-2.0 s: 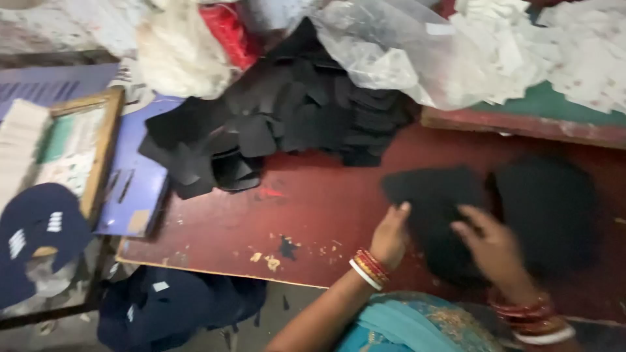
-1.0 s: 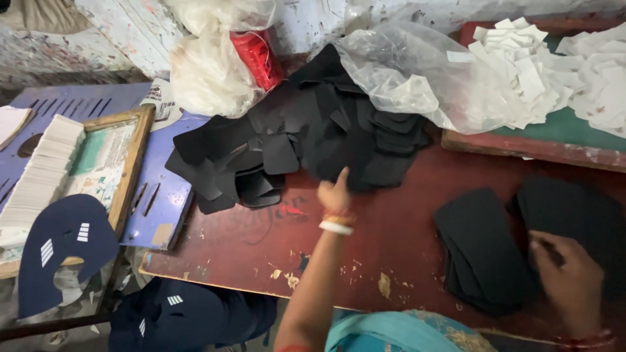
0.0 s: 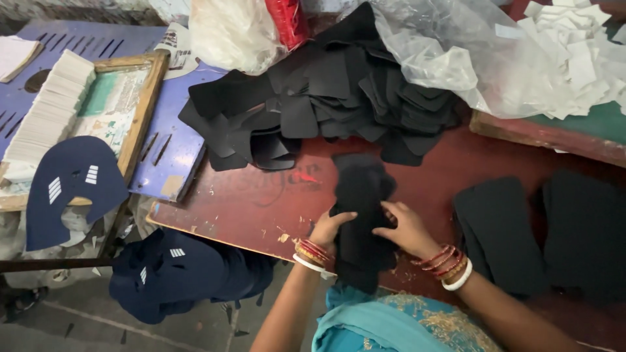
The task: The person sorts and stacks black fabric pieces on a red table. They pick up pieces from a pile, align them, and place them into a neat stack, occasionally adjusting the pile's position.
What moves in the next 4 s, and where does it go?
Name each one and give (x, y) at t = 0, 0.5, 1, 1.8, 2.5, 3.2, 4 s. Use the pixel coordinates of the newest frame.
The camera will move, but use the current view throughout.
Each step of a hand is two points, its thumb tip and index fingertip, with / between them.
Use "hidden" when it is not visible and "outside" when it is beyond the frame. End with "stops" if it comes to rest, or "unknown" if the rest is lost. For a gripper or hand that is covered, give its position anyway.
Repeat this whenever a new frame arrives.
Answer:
bunch of black fabric pieces: (362, 220) (404, 216) (414, 227) (414, 219) (426, 223) (426, 224) (395, 197)
left hand: (354, 215)/(357, 204) (388, 230)/(394, 211) (393, 232)/(398, 215) (402, 240)/(398, 212) (406, 231)/(413, 215) (405, 231)/(416, 220) (385, 220)/(365, 199)
right hand: (375, 234)/(378, 203) (433, 234)/(435, 212) (476, 223)/(460, 220) (479, 234)/(486, 215) (484, 258)/(470, 259) (538, 231)/(551, 229) (399, 221)/(402, 192)

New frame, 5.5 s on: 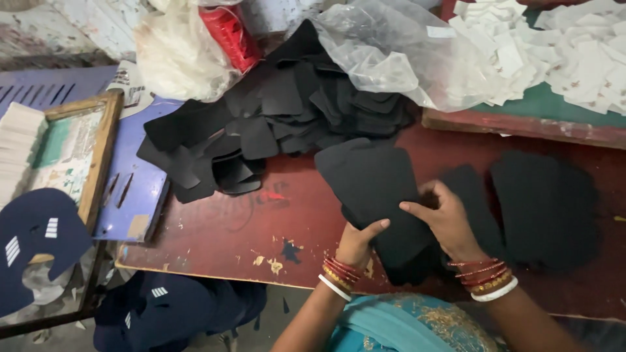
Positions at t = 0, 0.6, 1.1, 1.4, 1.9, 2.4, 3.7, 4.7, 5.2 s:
bunch of black fabric pieces: (383, 203) (401, 211) (394, 211) (390, 212) (393, 211) (394, 214) (384, 221) (391, 215) (392, 220)
left hand: (384, 224)/(379, 201) (397, 221)/(393, 201) (396, 226)/(385, 206) (390, 223)/(383, 206) (391, 221)/(382, 204) (394, 228)/(386, 208) (375, 221)/(374, 211) (384, 228)/(375, 206) (374, 224)/(372, 207)
right hand: (405, 206)/(412, 197) (433, 209)/(440, 192) (432, 209)/(441, 201) (483, 202)/(505, 192) (466, 217)/(478, 213) (420, 223)/(438, 204) (455, 202)/(453, 185) (429, 234)/(444, 222) (426, 236)/(441, 224)

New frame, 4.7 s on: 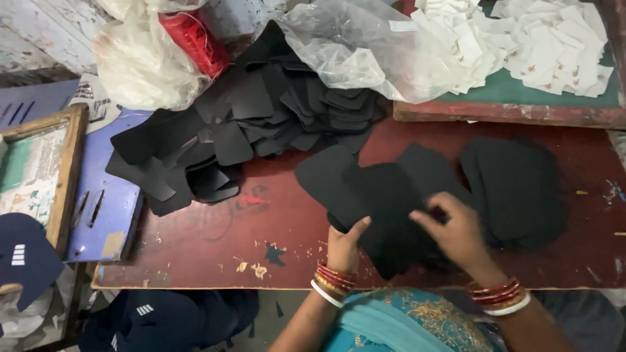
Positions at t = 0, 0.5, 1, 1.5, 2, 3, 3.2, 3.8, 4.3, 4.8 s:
bunch of black fabric pieces: (374, 207) (375, 212) (376, 209) (379, 210) (383, 211) (387, 228) (386, 221) (406, 212) (377, 213) (355, 208)
left hand: (368, 221)/(357, 201) (358, 218)/(354, 201) (364, 219)/(360, 201) (375, 222)/(371, 206) (379, 219)/(374, 205) (381, 229)/(379, 215) (382, 219)/(383, 212) (388, 216)/(399, 212) (370, 216)/(372, 214) (346, 211)/(341, 198)
right hand: (412, 222)/(425, 209) (408, 225)/(422, 211) (447, 202)/(461, 180) (420, 203)/(428, 217) (412, 215)/(424, 206) (455, 185)/(463, 179) (482, 187)/(488, 179) (404, 230)/(409, 213) (488, 194)/(490, 189) (434, 206)/(449, 177)

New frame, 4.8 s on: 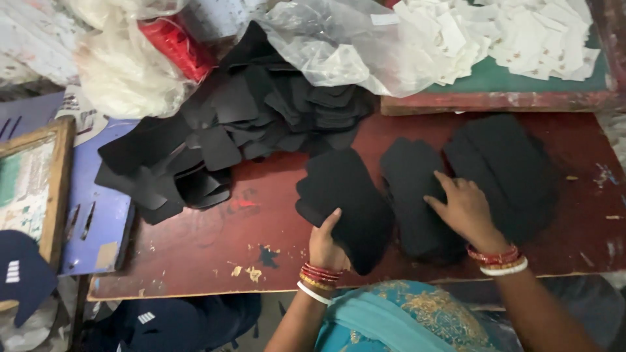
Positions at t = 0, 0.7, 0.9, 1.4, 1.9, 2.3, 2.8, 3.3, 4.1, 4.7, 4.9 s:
bunch of black fabric pieces: (347, 208) (356, 216) (368, 218) (367, 219) (373, 222) (382, 219) (390, 216) (393, 213) (412, 187) hidden hidden
bunch of black fabric pieces: hidden hidden hidden hidden hidden hidden hidden hidden (332, 109) (349, 107) (348, 107)
left hand: (338, 211)/(333, 199) (340, 218)/(343, 203) (357, 222)/(355, 200) (346, 219)/(353, 206) (362, 219)/(368, 204) (378, 218)/(369, 201) (382, 217)/(382, 215) (376, 214)/(377, 206) (342, 213)/(339, 202) (344, 117)/(348, 123) (353, 96)/(352, 104)
right hand: (427, 201)/(440, 172) (452, 193)/(458, 186) (401, 217)/(407, 197) (415, 210)/(417, 193) (476, 171)/(483, 183) (411, 220)/(421, 210) (433, 201)/(446, 220) (423, 213)/(435, 198) (429, 210)/(429, 190) (447, 234)/(447, 224) (474, 250)/(470, 243)

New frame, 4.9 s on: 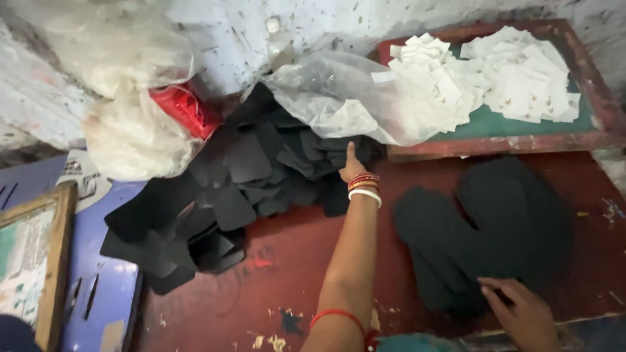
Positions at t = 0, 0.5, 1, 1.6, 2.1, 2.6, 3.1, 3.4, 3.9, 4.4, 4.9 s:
bunch of black fabric pieces: (347, 154) (343, 202) (325, 289) (333, 288) (370, 286) (402, 264) (380, 262) (378, 270) (375, 272) (389, 264) (372, 264)
left hand: (349, 143)/(348, 150) (322, 209)/(322, 205) (292, 321)/(279, 315) (331, 315)/(325, 304) (364, 316)/(368, 284) (402, 308)/(415, 278) (387, 286)/(397, 266) (374, 297)/(371, 268) (370, 293)/(383, 280) (394, 289)/(397, 266) (386, 284)/(385, 265)
right hand: (489, 293)/(484, 285) (441, 274)/(435, 266) (351, 280)/(349, 266) (351, 295)/(353, 273) (385, 291)/(374, 278) (418, 281)/(444, 239) (437, 276)/(431, 258) (448, 246)/(466, 218) (517, 223)/(526, 199) (429, 268)/(449, 275) (404, 293)/(408, 275)

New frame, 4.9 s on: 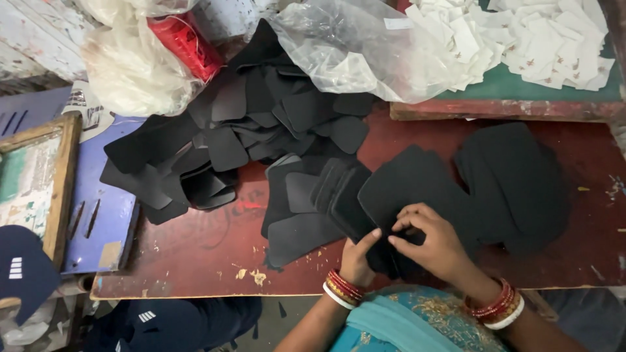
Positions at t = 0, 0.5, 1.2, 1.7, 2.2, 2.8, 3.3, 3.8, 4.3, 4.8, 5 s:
bunch of black fabric pieces: (367, 213) (366, 220) (396, 226) (385, 214) (381, 218) (374, 219) (379, 221) (384, 206) (376, 206) (353, 216) (343, 217)
left hand: (378, 233)/(380, 216) (367, 237)/(357, 217) (388, 238)/(393, 219) (381, 228)/(383, 212) (375, 226)/(379, 211) (370, 229)/(364, 210) (366, 230)/(374, 220) (382, 229)/(388, 217) (382, 221)/(377, 210) (347, 223)/(346, 214) (336, 223)/(331, 215)
right hand: (393, 241)/(399, 226) (449, 209)/(454, 200) (487, 194)/(511, 166) (411, 226)/(423, 210) (407, 234)/(415, 212) (476, 196)/(484, 191) (519, 177)/(526, 168) (396, 239)/(402, 219) (460, 203)/(465, 198) (414, 218)/(421, 198) (406, 213)/(412, 201)

